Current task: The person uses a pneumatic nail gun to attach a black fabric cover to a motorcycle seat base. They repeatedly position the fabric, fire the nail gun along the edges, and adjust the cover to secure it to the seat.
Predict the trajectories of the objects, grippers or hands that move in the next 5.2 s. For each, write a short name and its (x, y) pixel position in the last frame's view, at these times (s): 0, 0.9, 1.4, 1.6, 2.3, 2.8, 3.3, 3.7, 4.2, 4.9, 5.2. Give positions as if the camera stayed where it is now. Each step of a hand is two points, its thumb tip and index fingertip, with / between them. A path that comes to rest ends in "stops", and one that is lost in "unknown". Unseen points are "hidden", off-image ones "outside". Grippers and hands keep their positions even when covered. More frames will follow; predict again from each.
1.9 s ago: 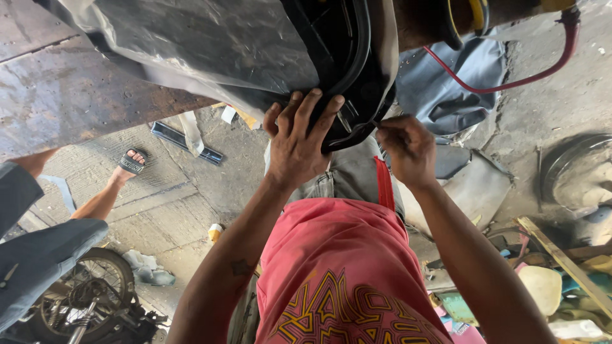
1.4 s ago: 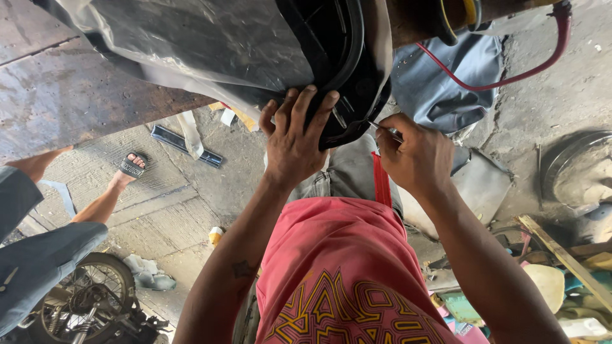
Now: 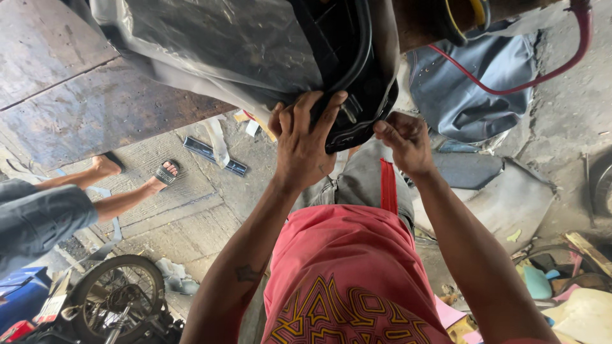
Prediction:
black motorcycle seat with cover and plastic liner: (258, 43) (262, 44) (250, 44) (244, 41) (223, 1) outside outside outside outside outside outside
yellow and black pliers: (464, 17) (464, 17) (464, 17) (464, 17) (464, 17) (464, 17) (464, 17) (464, 17) (464, 17) (464, 17) outside
thin metal prying tool: (377, 127) (371, 138) (362, 133) (359, 132) (361, 123) (363, 119) (368, 127) (371, 128) (374, 126) (416, 66) (439, 34)
left hand: (329, 139)/(340, 94) (331, 132)/(338, 94) (341, 128)/(331, 93) (336, 127)/(331, 92) (328, 13)/outside (334, 24)/outside (332, 26)/outside (333, 27)/outside (331, 25)/outside (324, 21)/outside (321, 21)/outside
right hand: (378, 123)/(384, 139) (371, 141)/(378, 139) (368, 133)/(370, 137) (359, 131)/(367, 132) (364, 127)/(369, 126) (369, 125)/(374, 128) (369, 131)/(377, 130) (361, 130)/(375, 139) (368, 130)/(373, 139) (482, 36)/(480, 5) outside

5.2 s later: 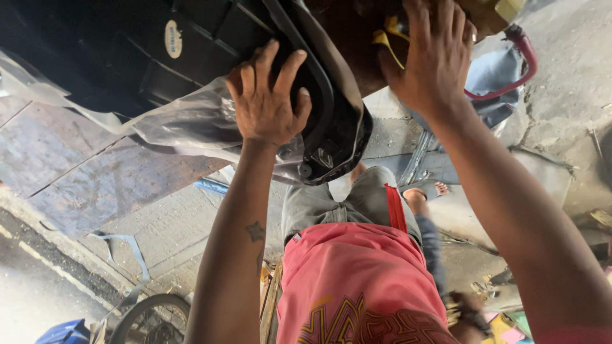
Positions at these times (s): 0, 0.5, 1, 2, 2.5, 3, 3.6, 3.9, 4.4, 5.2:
black motorcycle seat with cover and plastic liner: (172, 62) (173, 69) (182, 70) (184, 74) (207, 84) (213, 90) (208, 92) (214, 87) (211, 88) (202, 80)
yellow pneumatic nail gun with red hose: (497, 13) (497, 13) (497, 13) (497, 13) (497, 13) (471, 102) (448, 179) (415, 183) (393, 181) (424, 231)
yellow and black pliers: (390, 34) (411, 109) (382, 194) (451, 159) (371, 34) (398, 66) stops
thin metal prying tool: (404, 80) (429, 25) hidden hidden hidden hidden hidden hidden hidden hidden
left hand: (300, 89)/(300, 51) (297, 92)/(298, 53) (298, 94)/(297, 54) (304, 96)/(296, 54) (344, 155)/(335, 141) (341, 145)/(341, 148) (344, 149)/(344, 150) (344, 149)/(344, 152) (347, 151)/(346, 154) (343, 176)/(330, 165)
right hand: (395, 51)/(415, 7) (411, 146)/(405, 120) (404, 212)/(377, 204) (445, 186)/(448, 155) (395, 48)/outside (418, 48)/(435, 12) (439, 189)/(444, 172) (415, 204)/(420, 188) (404, 203)/(412, 181) (408, 242)/(418, 230)

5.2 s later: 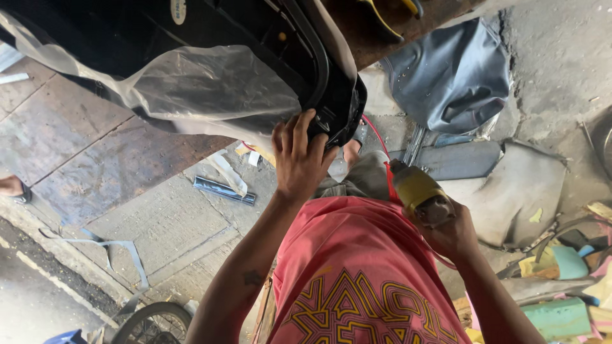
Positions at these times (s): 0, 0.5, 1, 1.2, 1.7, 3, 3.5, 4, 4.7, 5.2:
black motorcycle seat with cover and plastic liner: (191, 53) (184, 43) (180, 44) (181, 42) (180, 38) (214, 48) (251, 33) outside (161, 6) (219, 22)
yellow pneumatic nail gun with red hose: (419, 194) (384, 193) (374, 187) (368, 174) (371, 202) (413, 218) (410, 213) (425, 206) outside hidden
left hand: (336, 147)/(322, 136) (331, 137)/(320, 135) (328, 139)/(324, 139) (328, 139)/(323, 140) (333, 143)/(318, 144) (219, 131)/(210, 133) (223, 75)/(235, 75) (213, 101)/(213, 99) (94, 87)/(55, 74) (83, 64)/(87, 61)
right hand: (405, 212)/(414, 201) (376, 218)/(388, 186) (366, 207)/(374, 190) (366, 201)/(378, 184) (366, 223)/(375, 192) (395, 225)/(403, 227) (392, 221)/(406, 208) (401, 208)/(411, 207) outside (404, 108)/(391, 119)

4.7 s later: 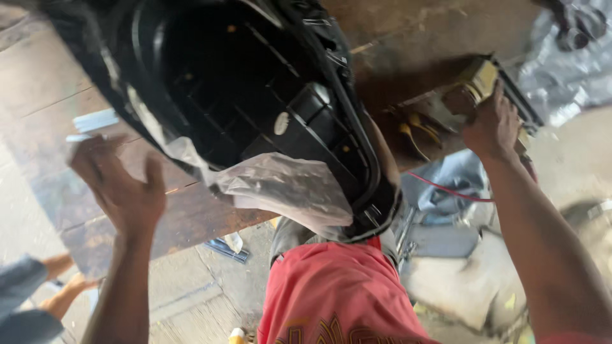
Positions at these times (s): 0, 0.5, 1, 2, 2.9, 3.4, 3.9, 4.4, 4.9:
black motorcycle seat with cover and plastic liner: (234, 105) (265, 112) (238, 133) (183, 200) (164, 181) (18, 184) outside outside (4, 201)
left hand: (162, 161)/(134, 148) (140, 129)/(143, 127) (165, 249)/(165, 241) (253, 306)/(240, 288) (203, 284)/(197, 296) outside outside outside outside
right hand: (469, 116)/(500, 83) (410, 200)/(398, 206) (419, 171)/(406, 164) (263, 206)/(270, 218) (252, 239)/(226, 227) (79, 259)/(51, 243) outside outside outside

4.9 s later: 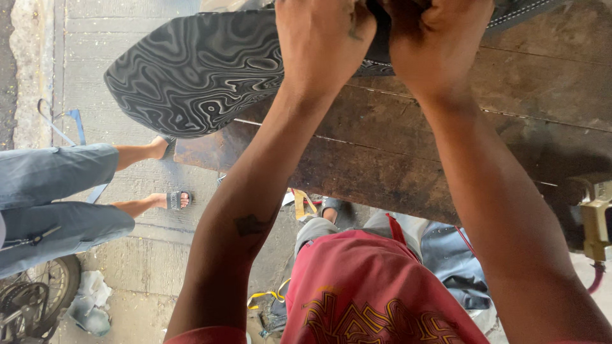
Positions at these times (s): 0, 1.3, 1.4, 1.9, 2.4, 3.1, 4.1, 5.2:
black motorcycle seat with cover and plastic liner: (296, 53) (365, 144) (364, 146) (371, 143) (369, 145) (367, 148) (365, 144) (361, 145)
yellow pneumatic nail gun with red hose: (595, 212) (595, 212) (595, 212) (595, 212) (595, 212) hidden outside (428, 246)
left hand: (361, 3)/(355, 8) (392, 223)/(391, 215) (391, 221)/(389, 215) (386, 224)/(390, 219) (391, 226)/(389, 222) (385, 218)/(385, 218) stops
right hand: outside/(394, 3) (398, 217)/(402, 214) (398, 215)/(401, 212) (419, 237)/(429, 222) (396, 222)/(404, 218) (400, 232)/(404, 218) (577, 215)/(595, 200) (406, 264)/(425, 246)

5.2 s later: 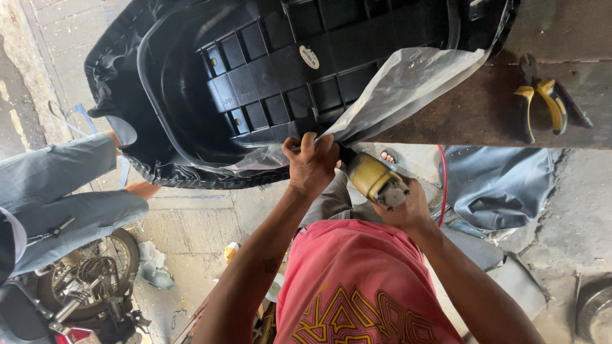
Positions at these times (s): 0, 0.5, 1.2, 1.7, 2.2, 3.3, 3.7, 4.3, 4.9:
black motorcycle seat with cover and plastic liner: (282, 76) (282, 77) (279, 82) (278, 85) (280, 90) (283, 86) (289, 71) (281, 70) (282, 79)
yellow pneumatic nail gun with red hose: (375, 179) (378, 177) (436, 202) (472, 217) (372, 196) (400, 207) (439, 221) (441, 216) (369, 205)
left hand: (336, 156)/(332, 153) (332, 155)/(332, 152) (328, 152)/(328, 152) (328, 155)/(326, 155) (328, 158)/(329, 156) (325, 156)/(328, 156) (332, 162)/(313, 152) (316, 148)/(306, 148) (311, 155)/(315, 155)
right hand: (372, 199)/(390, 177) (372, 196)/(390, 177) (421, 216)/(433, 211) (450, 224)/(475, 213) (368, 212)/(375, 199) (389, 225)/(398, 211) (421, 232)/(434, 223) (426, 230)/(440, 227) (362, 224)/(370, 212)

